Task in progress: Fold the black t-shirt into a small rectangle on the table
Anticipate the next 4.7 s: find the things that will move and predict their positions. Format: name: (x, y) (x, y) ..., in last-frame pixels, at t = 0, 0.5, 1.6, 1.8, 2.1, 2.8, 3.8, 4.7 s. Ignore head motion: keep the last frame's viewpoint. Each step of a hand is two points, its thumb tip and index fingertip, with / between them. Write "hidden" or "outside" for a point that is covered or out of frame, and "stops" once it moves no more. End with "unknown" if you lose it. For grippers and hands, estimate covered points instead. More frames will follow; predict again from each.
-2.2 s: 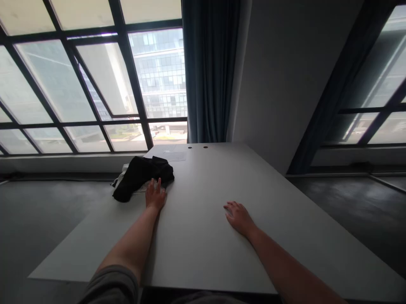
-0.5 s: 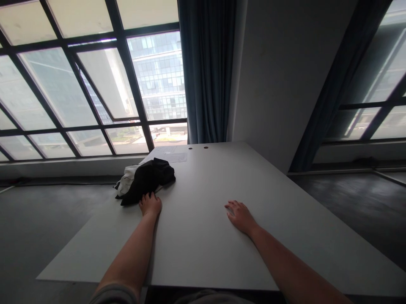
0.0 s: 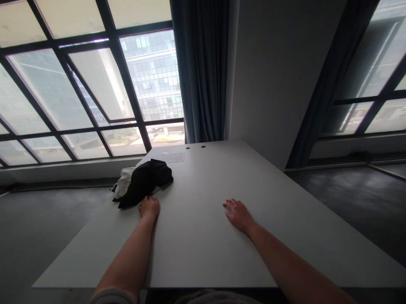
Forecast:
black t-shirt with pink lettering: (146, 181) (153, 187) (179, 193) (179, 193) (179, 193) (202, 199) stops
left hand: (153, 198)/(152, 198) (175, 206)/(174, 202) (175, 202)/(170, 193) (178, 206)/(174, 196) (178, 207)/(176, 198) (205, 224)/(210, 215) (197, 215)/(199, 204) (195, 212)/(195, 210)
right hand: (227, 211)/(223, 206) (227, 212)/(223, 206) (227, 212)/(223, 206) (226, 212)/(223, 206) (227, 212)/(223, 206) (226, 207)/(222, 197) (218, 222)/(210, 212) (219, 221)/(213, 215)

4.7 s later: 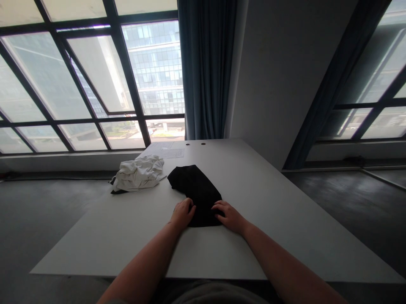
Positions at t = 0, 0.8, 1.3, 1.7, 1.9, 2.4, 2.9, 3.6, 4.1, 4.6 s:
black t-shirt with pink lettering: (199, 194) (199, 193) (200, 199) (200, 198) (201, 198) (201, 199) (201, 200) (202, 205) stops
left hand: (194, 206)/(194, 205) (192, 204)/(196, 204) (194, 206)/(194, 208) (191, 202)/(191, 191) (191, 202)/(191, 190) (192, 204)/(193, 199) (192, 204)/(193, 200) (192, 204)/(195, 209) (184, 200)/(183, 197) (184, 201)/(183, 194)
right hand: (217, 216)/(211, 211) (219, 210)/(216, 209) (219, 207)/(226, 216) (219, 206)/(222, 213) (220, 207)/(217, 204) (219, 210)/(215, 205) (219, 210)/(215, 206) (219, 209)/(217, 208) stops

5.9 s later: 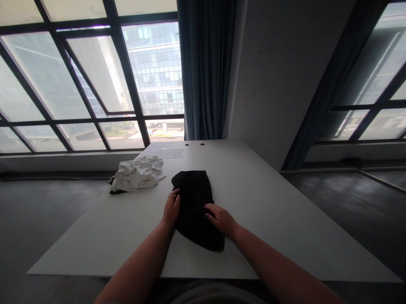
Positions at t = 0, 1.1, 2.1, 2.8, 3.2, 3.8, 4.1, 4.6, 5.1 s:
black t-shirt with pink lettering: (195, 209) (194, 213) (190, 212) (169, 209) (169, 209) (177, 204) stops
left hand: (178, 195)/(179, 190) (176, 196)/(173, 190) (164, 193)/(165, 187) (141, 195)/(142, 192) (140, 194)/(141, 192) unknown
right hand: (206, 214)/(202, 208) (209, 214)/(205, 214) (211, 217)/(207, 212) (211, 219)/(207, 217) (211, 219)/(207, 218) (212, 212)/(209, 203) (218, 204)/(217, 198) (221, 202)/(218, 201) (218, 203)/(215, 206)

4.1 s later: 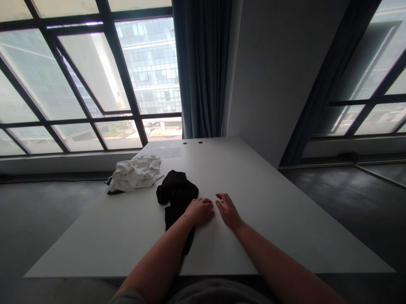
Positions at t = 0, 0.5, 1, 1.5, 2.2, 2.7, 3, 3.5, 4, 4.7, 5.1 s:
black t-shirt with pink lettering: (178, 199) (177, 201) (177, 202) (176, 202) (176, 203) (177, 202) (178, 201) (191, 193) (196, 196) (196, 208) (194, 201)
left hand: (213, 208)/(214, 205) (210, 213)/(212, 210) (209, 226)/(213, 218) (208, 228)/(213, 218) (208, 227)/(213, 218) (205, 224)/(211, 218) (203, 222)/(208, 216) (187, 208)/(184, 196) (196, 218)/(197, 209) (181, 200)/(181, 200) (155, 190)/(157, 190)
right hand: (216, 201)/(215, 196) (219, 200)/(216, 198) (216, 201)/(213, 204) (185, 194)/(182, 187) (186, 196)/(182, 188) (193, 193)/(188, 187) (196, 192)/(191, 185) (212, 184)/(213, 179) (215, 193)/(213, 187) (212, 194)/(210, 183) (235, 183)/(237, 175)

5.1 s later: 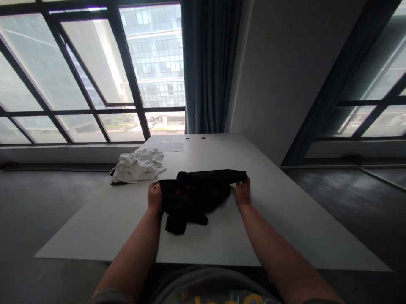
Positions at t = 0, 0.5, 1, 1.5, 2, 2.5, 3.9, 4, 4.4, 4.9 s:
black t-shirt with pink lettering: (196, 195) (198, 195) (198, 199) (200, 208) (202, 205) stops
left hand: (158, 182)/(160, 182) (165, 188)/(167, 183) (184, 196)/(184, 192) (192, 195)/(185, 186) (180, 180)/(184, 175) (179, 186)/(175, 181) (179, 195)/(177, 196) (179, 195)/(177, 196) (176, 195)/(178, 190) (177, 194)/(175, 187)
right hand: (238, 179)/(240, 172) (232, 185)/(233, 179) (214, 197)/(213, 196) (229, 190)/(230, 181) (239, 189)/(244, 176) (241, 189)/(241, 181) (229, 194)/(222, 186) (229, 195)/(221, 189) (228, 196)/(221, 192) (230, 193)/(226, 185)

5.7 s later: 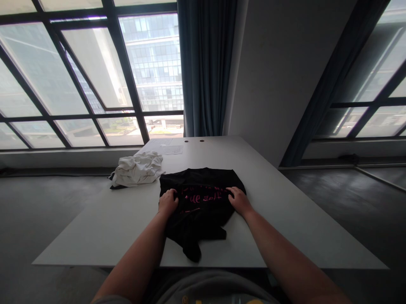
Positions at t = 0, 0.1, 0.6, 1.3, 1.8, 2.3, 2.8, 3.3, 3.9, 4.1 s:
left hand: (176, 198)/(176, 193) (176, 198)/(176, 192) (176, 197)/(177, 193) (177, 198)/(177, 193) (178, 198)/(177, 193) (178, 198)/(177, 193) (178, 198)/(177, 193) (182, 199)/(180, 190) (190, 205)/(193, 196) (190, 205)/(192, 196)
right hand: (230, 195)/(225, 188) (230, 195)/(225, 190) (230, 195)/(224, 191) (230, 195)/(225, 191) (233, 192)/(229, 185) (256, 188)/(266, 181) (240, 194)/(235, 191) (250, 196)/(246, 195) (273, 193)/(268, 189) (276, 195)/(271, 192)

